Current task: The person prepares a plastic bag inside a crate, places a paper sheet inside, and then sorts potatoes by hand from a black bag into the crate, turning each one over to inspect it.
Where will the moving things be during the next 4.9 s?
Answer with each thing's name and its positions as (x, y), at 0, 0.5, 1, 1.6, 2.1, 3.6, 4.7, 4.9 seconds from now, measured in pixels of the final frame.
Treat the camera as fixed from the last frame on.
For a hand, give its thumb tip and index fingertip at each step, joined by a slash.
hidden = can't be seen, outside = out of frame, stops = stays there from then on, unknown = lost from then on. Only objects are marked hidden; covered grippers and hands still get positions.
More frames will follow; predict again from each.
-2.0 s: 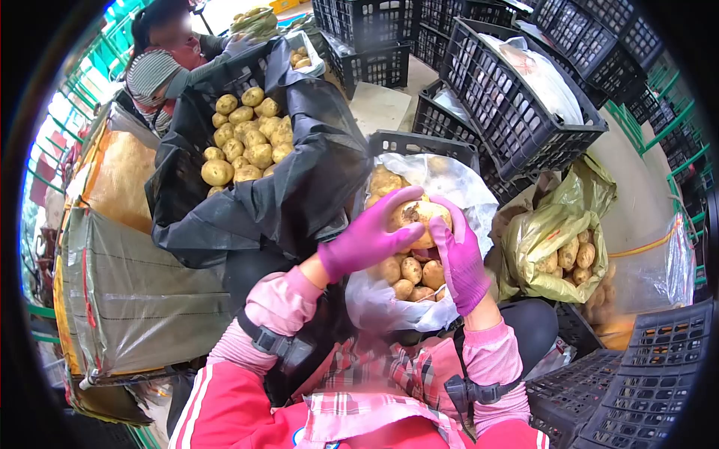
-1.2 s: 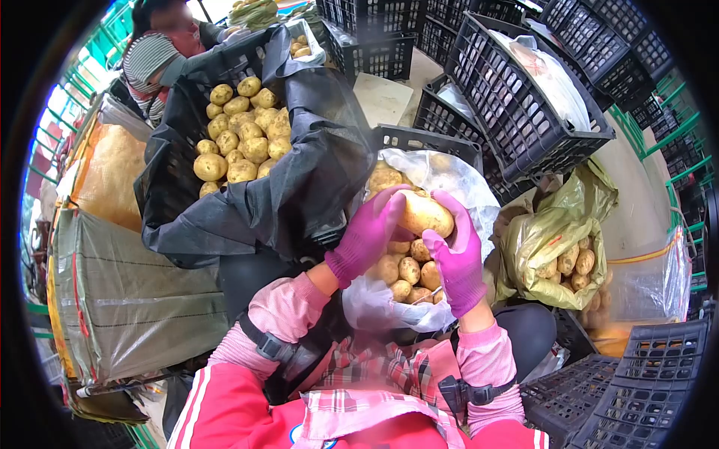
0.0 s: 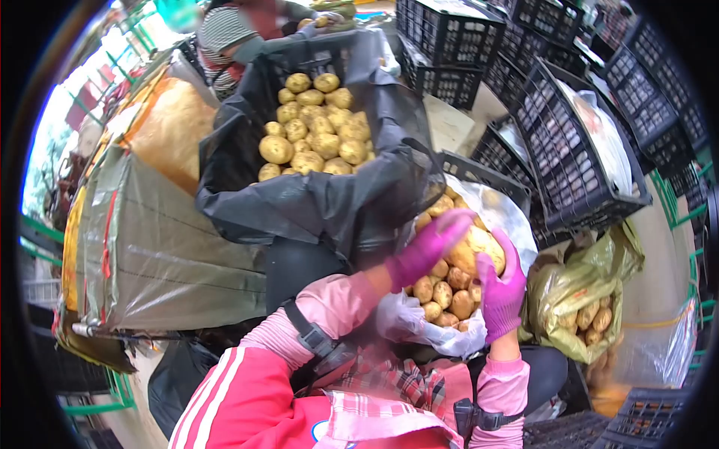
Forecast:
oblong yellow potato: (474, 250) (289, 94) (283, 111) stops
large mottled potato: hidden hidden hidden (469, 241) (451, 241) (447, 244) (444, 239) (442, 238)
left hand: (466, 231)/(473, 219) (322, 113)/(301, 82) (491, 293)/(479, 264) (496, 266)/(495, 234) (458, 237)/(465, 229) (466, 283)/(465, 205) (469, 279)/(460, 204) (467, 276)/(458, 205)
right hand: (480, 256)/(496, 235) (584, 270)/(582, 247) (594, 277)/(589, 255) (531, 269)/(542, 243) (506, 243)/(505, 222) (501, 265)/(494, 238) (499, 269)/(503, 235) (499, 266)/(503, 237)

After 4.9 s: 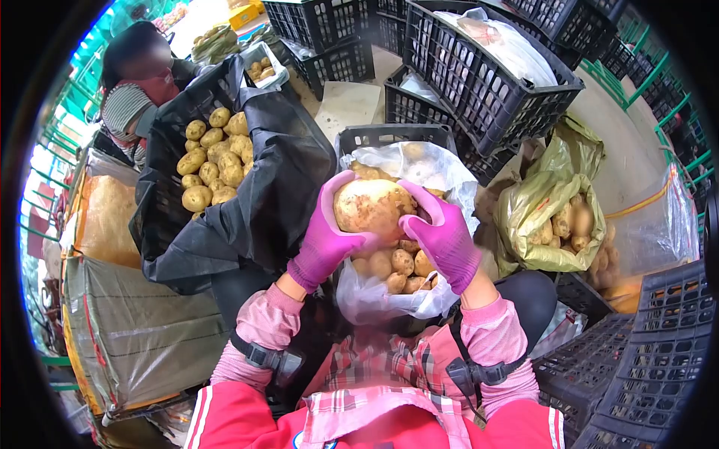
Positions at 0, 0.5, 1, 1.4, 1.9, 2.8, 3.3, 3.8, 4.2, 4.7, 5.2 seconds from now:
large mottled potato: (374, 210) (403, 229) (197, 138) (206, 168) stops
round yellow potato: hidden hidden hidden hidden hidden (391, 201) (397, 205) (228, 179) hidden hidden hidden
left hand: (378, 240)/(349, 175) (384, 265)/(381, 208) (205, 173)/(242, 149) (388, 243)/(388, 227) (397, 239)/(391, 227) (372, 210)/(377, 185) (372, 232)/(357, 176) (213, 177)/(173, 152) (274, 180)/(205, 128) (323, 154)/(256, 118) (268, 147)/(197, 119)
right hand: (411, 216)/(406, 185) (416, 198)/(398, 203) (468, 187)/(448, 173) (486, 200)/(465, 182) (462, 202)/(447, 189) (400, 210)/(401, 184) (401, 195)/(393, 176) (426, 208)/(431, 170) (557, 114)/(575, 85) (555, 134)/(587, 107) (573, 142)/(594, 117)

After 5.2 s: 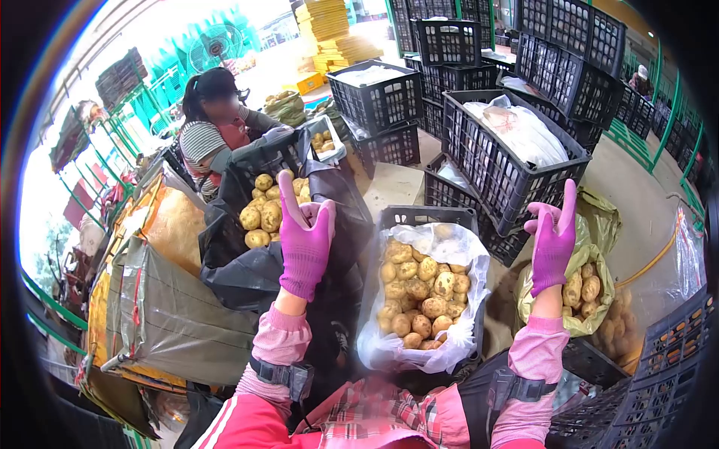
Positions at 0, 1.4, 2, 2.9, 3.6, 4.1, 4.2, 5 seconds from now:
spotted yellow potato: hidden hidden (421, 244) (409, 242) (408, 242) (282, 194) (270, 183) hidden
left hand: (327, 206)/(284, 176) (415, 268)/(408, 256) (411, 263)/(410, 226) (389, 229)/(404, 227) (396, 236)/(409, 225) (289, 199)/(269, 181) (267, 188)/(254, 177) (451, 285)/(441, 263)
right hand: (546, 208)/(568, 182) (483, 224)/(489, 199) (416, 250)/(429, 224) (400, 261)/(422, 223) (407, 247)/(423, 221) (440, 225)/(434, 219) (449, 223)/(443, 215) (491, 213)/(482, 206)

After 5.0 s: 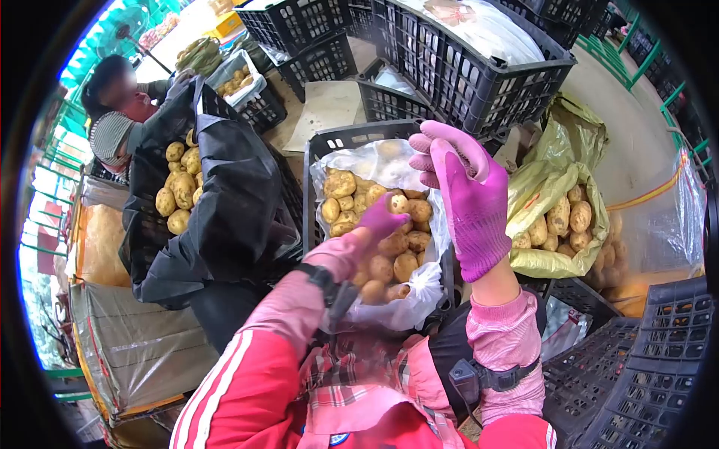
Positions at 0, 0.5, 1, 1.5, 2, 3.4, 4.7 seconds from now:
yellow potato with brown patches: (395, 204) (323, 209) (317, 206) (326, 198) (319, 193) (330, 200) (275, 223)
left hand: (407, 218)/(391, 192) (330, 225)/(311, 174) (285, 192)/(302, 179) (294, 185)/(319, 187) (313, 214)/(313, 176) (298, 200)/(330, 188) (271, 245)/(261, 185)
right hand: (439, 142)/(424, 128) (321, 201)/(332, 177) (324, 195)/(332, 178) (320, 202)/(340, 165) (329, 193)/(340, 168) (315, 204)/(345, 167) (337, 176)/(332, 170)

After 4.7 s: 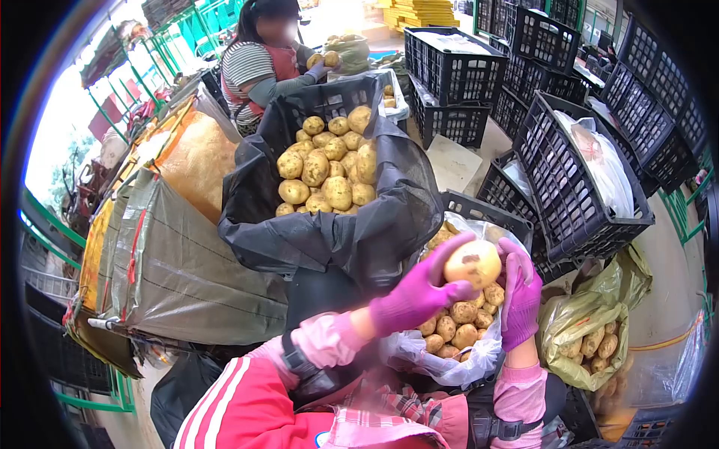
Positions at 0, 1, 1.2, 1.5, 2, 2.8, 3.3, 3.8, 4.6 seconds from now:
large yellow potato: hidden hidden (467, 260) (499, 260) (478, 250) (474, 261) (475, 268) (478, 264) hidden
left hand: (468, 280)/(466, 228) (480, 282)/(475, 263) (478, 267)/(475, 250) (490, 266)/(492, 227) (450, 220)/(472, 226) (460, 238)/(476, 235) (460, 230)/(475, 226) (477, 255)/(475, 225) (458, 305)/(475, 286)
right hand: (512, 253)/(502, 244) (555, 281)/(554, 263) (555, 270)/(549, 256) (515, 271)/(529, 246) (474, 271)/(496, 234) (459, 290)/(496, 240) (469, 278)/(491, 243) (523, 259)/(508, 255) (579, 274)/(566, 256)

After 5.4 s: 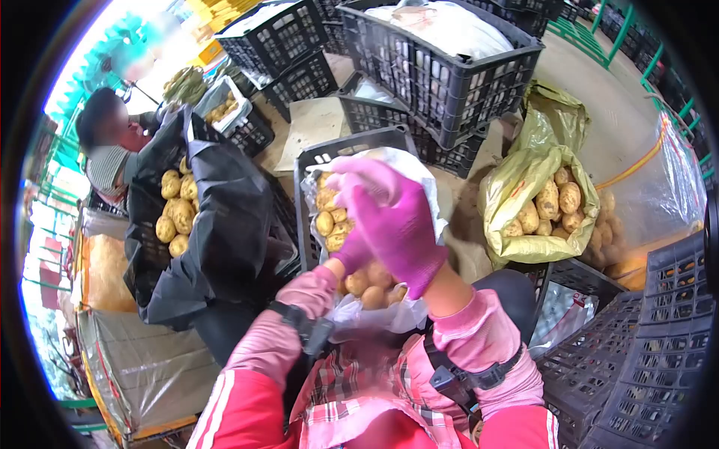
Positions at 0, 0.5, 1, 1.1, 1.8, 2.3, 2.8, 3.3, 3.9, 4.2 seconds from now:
left hand: (389, 231)/(384, 209) (299, 229)/(295, 199) (279, 210)/(301, 204) (290, 215)/(300, 201) (302, 232)/(301, 191) (276, 212)/(297, 192) (317, 239)/(296, 188) (325, 242)/(294, 190) (324, 248)/(291, 189) (324, 249)/(293, 191)
right hand: (346, 185)/(337, 172) (302, 242)/(307, 192) (296, 247)/(305, 196) (300, 245)/(308, 195) (287, 248)/(316, 177) (286, 252)/(308, 183) (297, 218)/(320, 175) (308, 201)/(311, 184) (307, 221)/(302, 185) (329, 223)/(306, 189)

